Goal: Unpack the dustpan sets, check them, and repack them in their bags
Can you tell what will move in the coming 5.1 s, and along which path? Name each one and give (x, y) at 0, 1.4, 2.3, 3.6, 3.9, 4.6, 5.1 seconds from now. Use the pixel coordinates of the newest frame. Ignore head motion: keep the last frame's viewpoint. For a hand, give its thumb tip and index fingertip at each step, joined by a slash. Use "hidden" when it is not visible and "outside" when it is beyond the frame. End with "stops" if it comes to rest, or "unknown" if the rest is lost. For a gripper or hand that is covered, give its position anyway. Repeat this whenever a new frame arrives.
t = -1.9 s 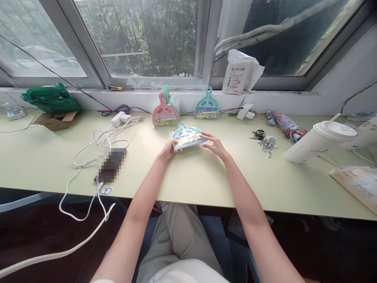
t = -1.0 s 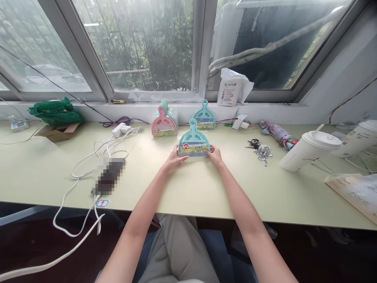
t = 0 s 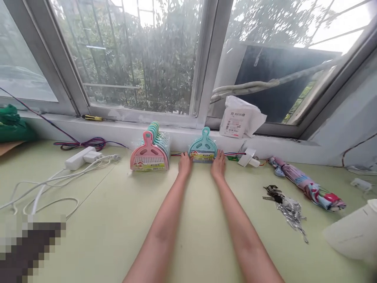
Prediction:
pink dustpan: (149, 156) hidden (190, 193) (200, 194) (178, 205) (187, 231) (189, 229)
pink hand brush: (149, 156) hidden (190, 194) (200, 193) (178, 205) (187, 232) (187, 233)
colorful label card: (150, 166) hidden (197, 210) (210, 210) (194, 221) (259, 218) (259, 218)
clear plastic bag: (149, 159) hidden (190, 211) (57, 225) stops
right hand: (215, 159)/(219, 150) (190, 217)/(182, 203) (198, 213)/(208, 206) (213, 215)/(215, 204) (195, 220)/(195, 217) (195, 219)/(195, 217) (197, 220)/(200, 218)

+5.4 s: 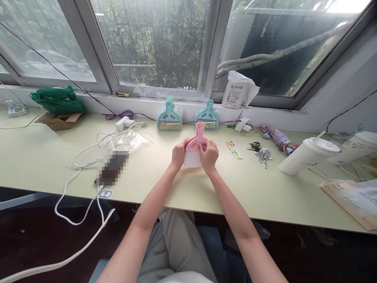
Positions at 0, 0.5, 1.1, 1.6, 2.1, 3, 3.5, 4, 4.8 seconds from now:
pink dustpan: (193, 151) (178, 154) (205, 161) (203, 158) (203, 157) (204, 154) (191, 148) (183, 147) (182, 147)
pink hand brush: (193, 153) (215, 158) (202, 162) (201, 158) (201, 157) (201, 154) (192, 149) (184, 149) (182, 148)
colorful label card: (234, 149) (234, 149) (234, 149) (234, 149) (234, 149) (234, 149) (231, 147) (232, 147) (202, 152)
left hand: (186, 144)/(187, 137) (169, 143)/(164, 144) (192, 155)/(189, 158) (187, 154)/(190, 154) (188, 153)/(191, 155) (193, 147)/(191, 142) (184, 145)/(186, 143) (178, 140)/(181, 139) (174, 141)/(176, 137)
right hand: (199, 143)/(202, 145) (213, 152)/(216, 152) (199, 154)/(201, 154) (196, 154)/(196, 154) (196, 154)/(196, 155) (199, 148)/(199, 147) (230, 146)/(228, 147) (235, 150)/(235, 147) (206, 154)/(203, 150)

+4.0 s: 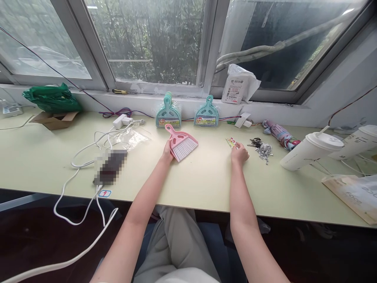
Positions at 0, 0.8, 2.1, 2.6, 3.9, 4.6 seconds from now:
pink dustpan: (183, 145) (181, 144) (186, 144) (188, 143) (194, 144) (196, 148)
pink hand brush: (183, 146) (181, 146) (186, 146) (188, 144) (194, 144) (196, 147)
colorful label card: (233, 144) (201, 149) (195, 146) (192, 148) (199, 145) (201, 148)
clear plastic bag: (133, 139) (133, 139) (133, 139) (133, 139) (146, 141) (166, 142)
left hand: (177, 138)/(180, 136) (173, 138)/(175, 135) (184, 141)/(182, 137) (188, 148)/(182, 137) (159, 140)/(160, 139) (168, 147)/(174, 144)
right hand: (235, 147)/(236, 144) (206, 151)/(203, 147) (196, 143)/(199, 139) (191, 146)/(198, 138) (200, 147)/(203, 143) (203, 149)/(205, 144)

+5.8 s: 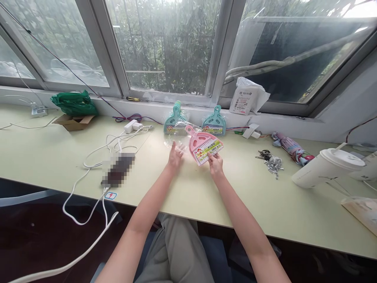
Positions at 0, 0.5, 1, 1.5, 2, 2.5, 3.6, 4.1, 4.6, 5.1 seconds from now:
pink dustpan: (204, 146) (207, 149) (205, 148) (204, 145) (204, 143) (208, 143) (186, 145) (189, 150) stops
pink hand brush: (204, 145) (207, 148) (205, 148) (204, 145) (204, 143) (208, 143) (186, 145) (189, 150) stops
colorful label card: (210, 150) (213, 151) (210, 151) (209, 150) (209, 150) (212, 149) (189, 149) (190, 154) stops
clear plastic bag: hidden (176, 136) (183, 137) (189, 139) (201, 143) (205, 144) (187, 147) (190, 152) stops
right hand: (208, 152)/(210, 150) (211, 153)/(215, 150) (210, 152)/(212, 149) (209, 151)/(211, 148) (208, 151)/(211, 148) (210, 151)/(214, 147) (208, 157)/(203, 152) (206, 158)/(203, 158) stops

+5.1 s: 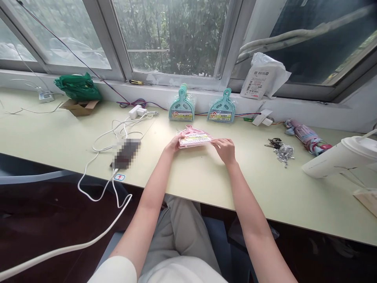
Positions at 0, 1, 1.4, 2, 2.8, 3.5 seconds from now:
pink dustpan: (194, 138) (200, 137) (203, 138) (215, 129) (221, 107) (220, 108)
pink hand brush: (194, 137) (200, 136) (203, 137) (215, 129) (221, 108) (219, 109)
colorful label card: (196, 139) (201, 140) (204, 142) (213, 135) (219, 114) (217, 116)
clear plastic bag: (194, 138) (200, 138) (203, 139) (214, 130) (221, 109) (219, 110)
left hand: (187, 137)/(189, 133) (194, 141)/(196, 139) (197, 146)/(197, 134) (200, 135)/(199, 136) (210, 115)/(209, 109) (208, 113)/(205, 107)
right hand: (212, 143)/(210, 144) (219, 138)/(219, 140) (218, 140)/(220, 139) (225, 135)/(227, 137) (229, 116)/(237, 109) (221, 114)/(228, 105)

